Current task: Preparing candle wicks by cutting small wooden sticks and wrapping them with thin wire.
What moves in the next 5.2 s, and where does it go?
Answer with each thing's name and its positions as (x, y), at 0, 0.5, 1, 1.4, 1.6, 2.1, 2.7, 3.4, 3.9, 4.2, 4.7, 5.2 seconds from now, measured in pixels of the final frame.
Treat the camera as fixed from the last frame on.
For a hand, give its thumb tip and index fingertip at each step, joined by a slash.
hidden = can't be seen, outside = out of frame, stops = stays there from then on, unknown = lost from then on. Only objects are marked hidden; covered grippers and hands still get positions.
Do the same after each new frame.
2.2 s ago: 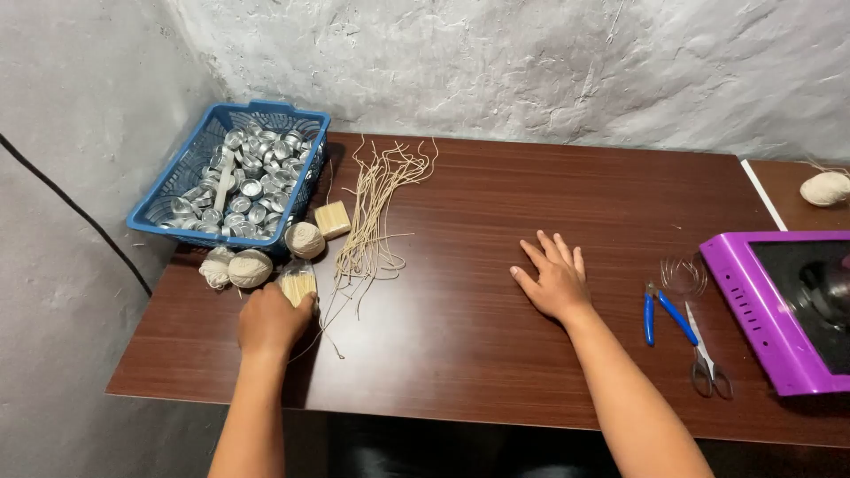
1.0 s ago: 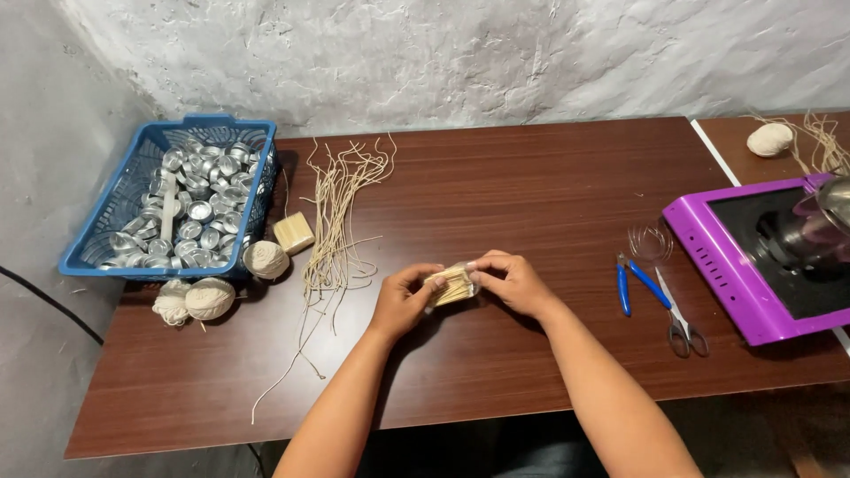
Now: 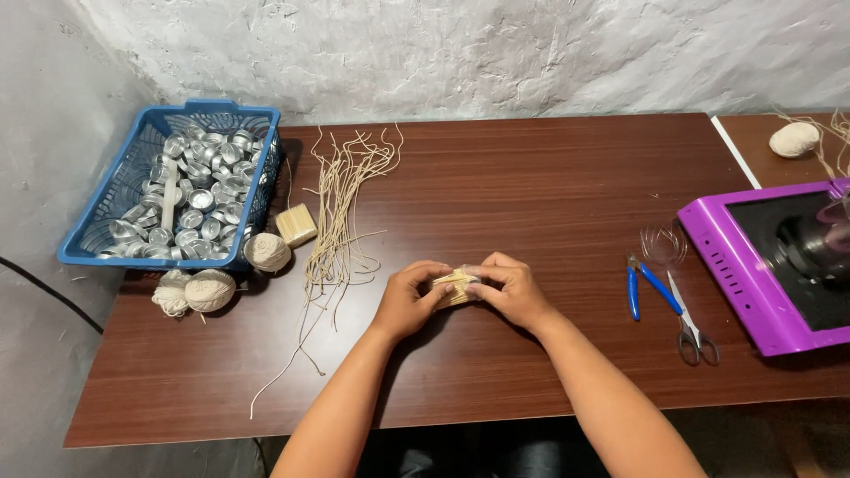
clear plastic bag of toothpicks: (456, 287) (458, 288) (458, 286) (458, 286) (458, 286) (457, 288) (452, 287) (454, 287) (453, 282) (449, 275) (394, 248) (250, 309)
left hand: (450, 287)/(452, 271) (451, 290)/(452, 272) (455, 292)/(452, 268) (453, 290)/(452, 272) (450, 288)/(450, 271) (451, 289)/(451, 274) (450, 291)/(448, 270) (450, 292)/(448, 270) (447, 287)/(443, 264) (440, 278)/(435, 258) (384, 251)/(374, 237) (246, 310)/(233, 302)
right hand: (467, 288)/(464, 273) (471, 280)/(465, 273) (478, 276)/(472, 272) (475, 276)/(466, 271) (478, 275)/(471, 270) (471, 286)/(469, 268) (469, 283)/(466, 272) (470, 291)/(465, 272) (479, 271)/(471, 267) (489, 263)/(482, 259) (492, 257)/(488, 252) (482, 261)/(480, 253)

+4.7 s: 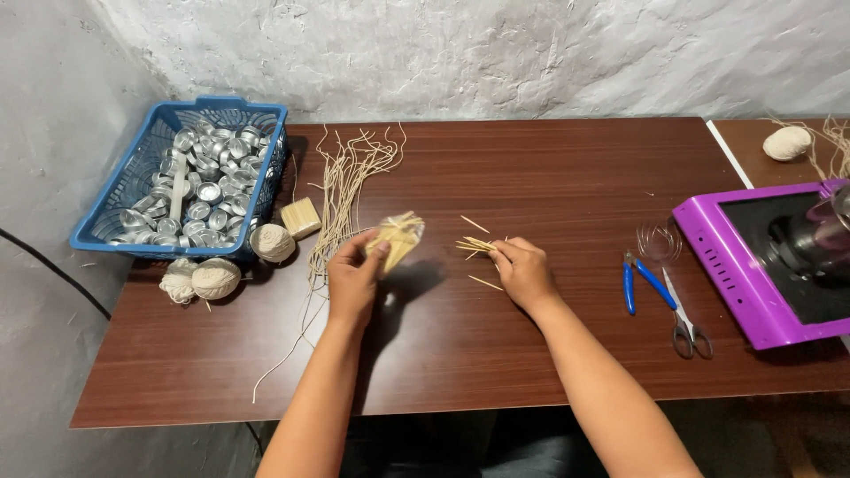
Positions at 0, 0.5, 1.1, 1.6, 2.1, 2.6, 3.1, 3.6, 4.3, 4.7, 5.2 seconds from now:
clear plastic bag of toothpicks: (397, 240) (256, 297) (244, 308) stops
small bunch of loose toothpicks: (478, 247) (469, 250) (476, 251) (476, 251) (436, 247) (433, 246) (420, 239) (411, 237) (402, 234) stops
left hand: (388, 242)/(378, 229) (253, 298)/(240, 290) (240, 306)/(211, 299) (487, 312)/(453, 240) (433, 274)/(418, 227) (415, 264)/(413, 244) (411, 258)/(413, 251) (413, 268)/(405, 237) (395, 256)/(401, 233) (296, 269)/(296, 261) (305, 317)/(286, 318)
right hand: (493, 252)/(488, 247) (483, 256)/(481, 248) (516, 303)/(529, 282) (492, 290)/(499, 218) (439, 261)/(428, 232) (451, 267)/(448, 220) (425, 259)/(427, 227) (423, 269)/(437, 231) (411, 247)/(419, 215) (485, 261)/(477, 234) (476, 293)/(472, 257)

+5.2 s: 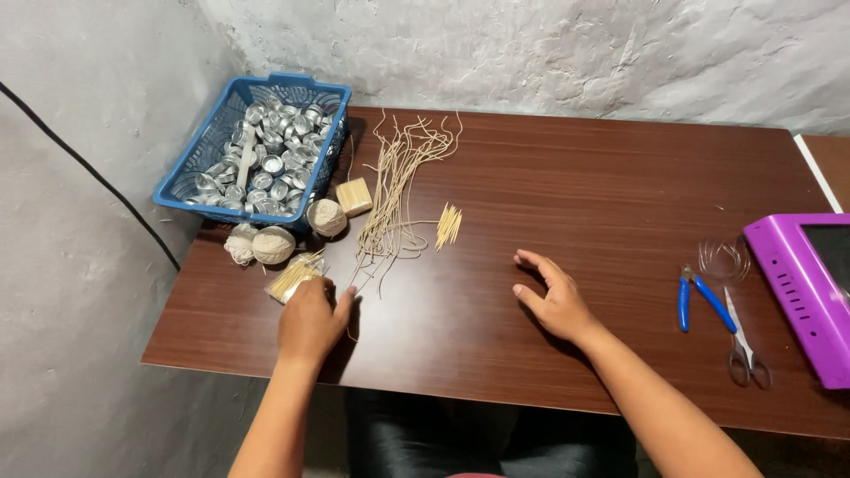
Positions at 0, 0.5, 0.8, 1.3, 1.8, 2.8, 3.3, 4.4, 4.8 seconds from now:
single strand of wick string: hidden (325, 312) (483, 221) (531, 332) (525, 334) (541, 336) (471, 299) (501, 257) (502, 257)
scissors with dark handles: (741, 341) (741, 341) (741, 341) (741, 341) (741, 341) (741, 341) (741, 341) (745, 393) (679, 362)
left hand: (349, 293)/(330, 291) (313, 241)/(312, 245) (411, 288)/(413, 288) (486, 375)/(488, 389) (478, 404)/(477, 416) (509, 424)/(515, 421) (495, 257)/(509, 274) (496, 261)/(500, 269) (496, 259)/(498, 268)
right hand: (518, 290)/(518, 253) (513, 296)/(516, 256) (513, 290)/(518, 244) (629, 206)/(603, 245) (625, 184)/(602, 222) (537, 336)/(523, 357) (627, 329)/(629, 315) (725, 425)/(753, 393) (673, 404)/(675, 351)

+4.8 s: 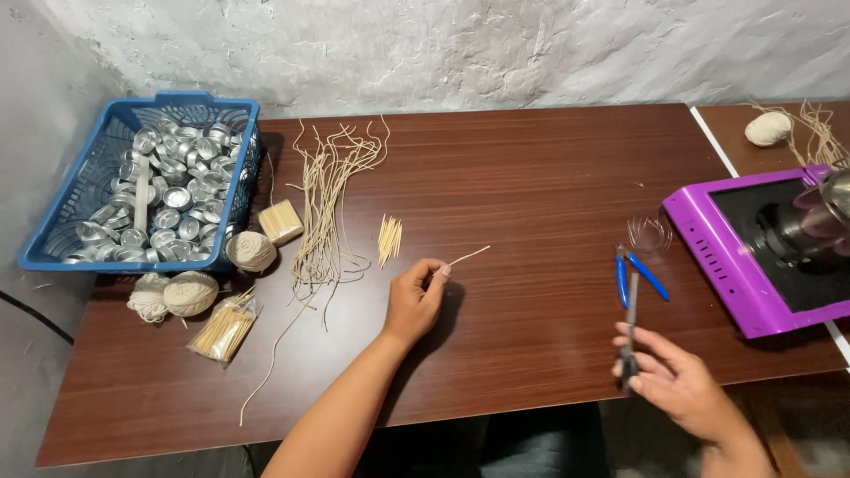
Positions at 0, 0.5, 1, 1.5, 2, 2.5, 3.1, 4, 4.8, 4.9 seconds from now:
single strand of wick string: (450, 266) (424, 250) (428, 252) (433, 259) stops
scissors with dark handles: (630, 340) (479, 279) (469, 287) stops
left hand: (445, 270)/(448, 278) (418, 256)/(424, 257) (425, 259)/(429, 257) (431, 265)/(433, 265) (430, 264)/(433, 264) (427, 263)/(430, 263) stops
right hand: (631, 382)/(624, 329) (479, 305)/(465, 273) (469, 318)/(464, 292) (463, 311)/(462, 290) (465, 311)/(463, 290) (465, 307)/(462, 288) (459, 318)/(458, 298) (459, 320)/(457, 302) (463, 318)/(462, 300) (464, 318)/(464, 301)

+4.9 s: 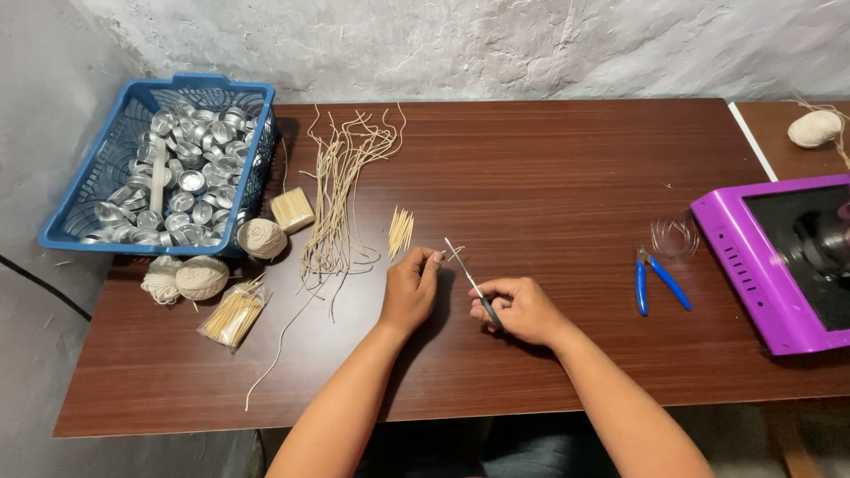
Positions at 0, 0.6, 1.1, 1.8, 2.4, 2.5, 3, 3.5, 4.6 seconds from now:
single strand of wick string: (442, 256) (429, 249) (429, 254) (435, 268) (433, 251) (431, 253) (474, 292) (465, 277) (446, 265)
scissors with dark handles: (475, 287) (488, 279) (505, 270) (495, 282) (514, 257) (512, 257) (512, 271) (526, 258) (482, 300)
left hand: (437, 254)/(442, 261) (421, 252)/(435, 248) (446, 274)/(443, 255) (462, 279)/(462, 256) (443, 266)/(445, 244) (424, 260)/(444, 260) (478, 298)/(484, 304) (463, 278)/(469, 286) (449, 266)/(454, 272)
right hand: (473, 317)/(474, 298) (504, 271)/(484, 296) (538, 256)/(498, 287) (530, 268)/(492, 303) (548, 256)/(500, 272) (530, 266)/(496, 272) (481, 290)/(493, 280) (496, 275)/(508, 262) (475, 329)/(477, 313)

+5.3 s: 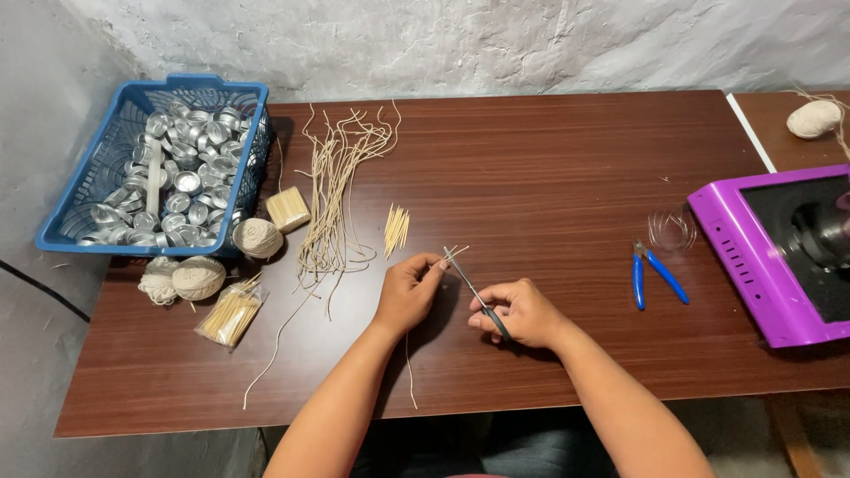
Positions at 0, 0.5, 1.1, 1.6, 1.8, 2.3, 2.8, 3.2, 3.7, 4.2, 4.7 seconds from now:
single strand of wick string: (441, 263) (409, 348) (426, 347) (469, 284) (457, 272) (451, 265) (447, 265) (447, 266) (422, 334) (471, 286) (451, 265)
scissors with dark handles: (478, 297) (478, 294) (508, 266) (534, 252) (518, 260) (483, 294) (482, 296) (482, 296) (484, 293) (504, 267) (522, 257)
left hand: (447, 264)/(452, 267) (443, 265)/(450, 267) (462, 291)/(469, 291) (464, 288)/(468, 293) (453, 275)/(458, 280) (448, 272)/(452, 272) (446, 273)/(451, 272) (445, 274)/(450, 274) (443, 273)/(448, 273) (468, 288)/(474, 288) (446, 270)/(452, 272)
right hand: (473, 327)/(471, 313) (473, 324)/(473, 311) (487, 290)/(491, 274) (506, 266)/(517, 258) (490, 282)/(502, 268) (478, 327)/(481, 317) (477, 328)/(479, 315) (477, 330)/(479, 317) (476, 327)/(478, 315) (478, 290)/(488, 275) (493, 275)/(505, 263)

